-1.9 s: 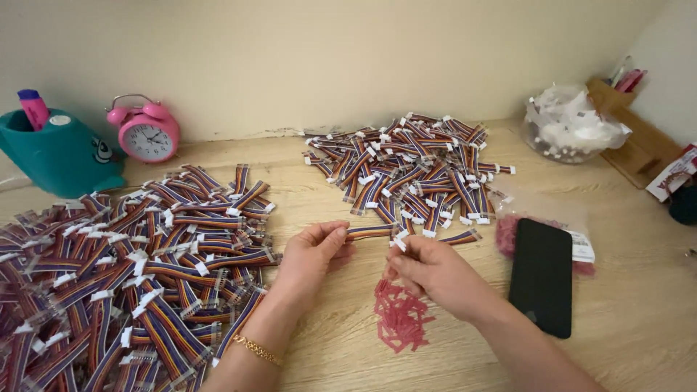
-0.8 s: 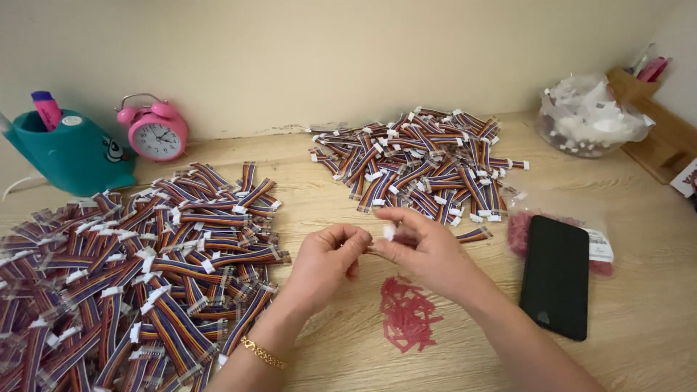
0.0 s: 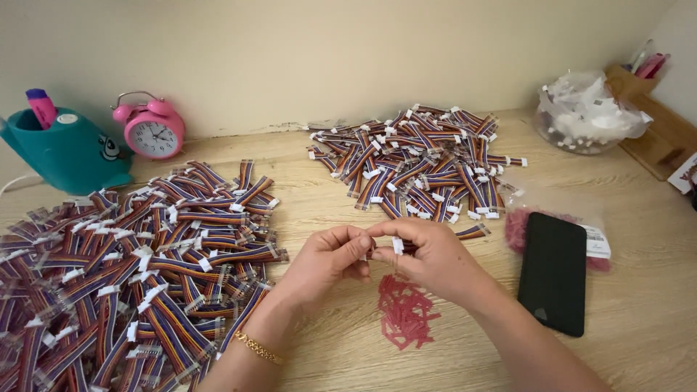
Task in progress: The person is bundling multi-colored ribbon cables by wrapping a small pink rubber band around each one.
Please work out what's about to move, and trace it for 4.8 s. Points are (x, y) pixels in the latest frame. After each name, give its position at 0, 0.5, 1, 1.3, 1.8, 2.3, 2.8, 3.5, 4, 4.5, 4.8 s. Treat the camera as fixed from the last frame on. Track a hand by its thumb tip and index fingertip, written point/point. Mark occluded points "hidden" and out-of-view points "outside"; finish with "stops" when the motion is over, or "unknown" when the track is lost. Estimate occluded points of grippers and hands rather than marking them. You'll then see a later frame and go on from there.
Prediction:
multi-colored ribbon cable with white connector: (380, 248) (382, 247) (384, 245) (384, 241) (384, 246) (383, 244) (382, 241) (383, 240) (379, 231) (376, 238) (374, 243)
left hand: (370, 238)/(373, 244) (374, 241)/(377, 249) (371, 240)/(377, 246) (364, 234)/(369, 221) (363, 237)/(364, 224) (364, 235)/(362, 224) (363, 235)/(366, 225) (367, 234)/(371, 227) (361, 231)/(365, 221) (366, 234)/(371, 227) (370, 240)/(377, 233)
right hand: (377, 252)/(368, 230) (376, 249)/(370, 227) (377, 246)/(369, 227) (383, 249)/(377, 232) (379, 250)/(374, 236) (377, 248)/(371, 233) (377, 247)/(370, 230) (377, 245)/(374, 231) (398, 239)/(384, 232) (389, 244)/(390, 239) (388, 248)/(392, 245)

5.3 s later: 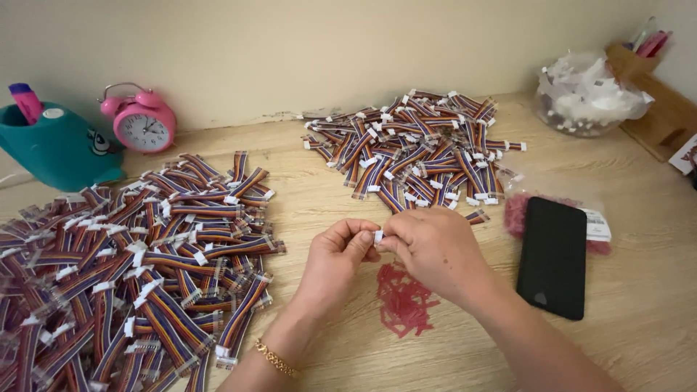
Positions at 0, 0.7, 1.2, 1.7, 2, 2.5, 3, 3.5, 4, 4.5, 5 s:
multi-colored ribbon cable with white connector: (371, 235) (371, 225) (373, 226) (364, 227) (360, 220) (183, 187) (248, 214) stops
multi-colored ribbon cable with white connector: (386, 237) (381, 234) (379, 237) (383, 230) (379, 224) (398, 175) (396, 174) (397, 167) (388, 229) (424, 191) (423, 198)
multi-colored ribbon cable with white connector: hidden hidden hidden hidden hidden hidden hidden hidden (375, 199) (382, 216) (380, 218)
left hand: (369, 233)/(379, 228) (352, 221)/(361, 216) (360, 225)/(368, 218) (358, 224)/(365, 216) (354, 218)/(360, 210) (199, 179)/(186, 165) (358, 233)/(363, 213) (358, 234)/(360, 215) (351, 217)/(356, 218) (359, 222)/(363, 218) (359, 223)/(361, 221)
right hand: (383, 239)/(387, 241) (383, 236)/(383, 240) (381, 238)/(380, 240) (385, 231)/(382, 234) (383, 233)/(374, 230) (398, 183)/(396, 180) (401, 180)/(393, 169) (394, 173)/(391, 166) (380, 223)/(368, 212) (399, 192)/(402, 202) (397, 196)/(401, 206)

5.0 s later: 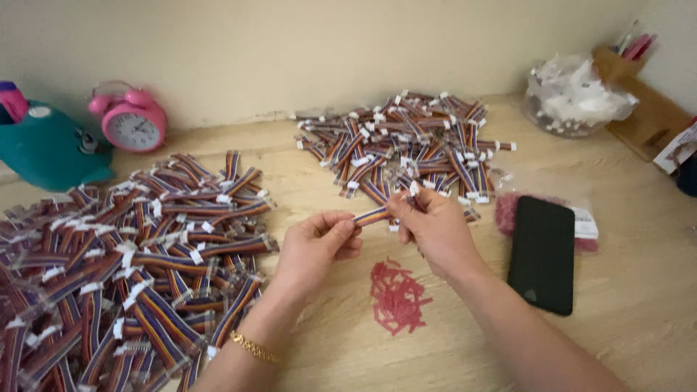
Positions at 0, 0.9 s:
multi-colored ribbon cable with white connector: (415, 196) (404, 254)
multi-colored ribbon cable with white connector: (372, 217) (354, 200)
left hand: (352, 222)/(354, 220) (335, 218)/(333, 213)
right hand: (389, 195)/(394, 205) (395, 263)/(400, 259)

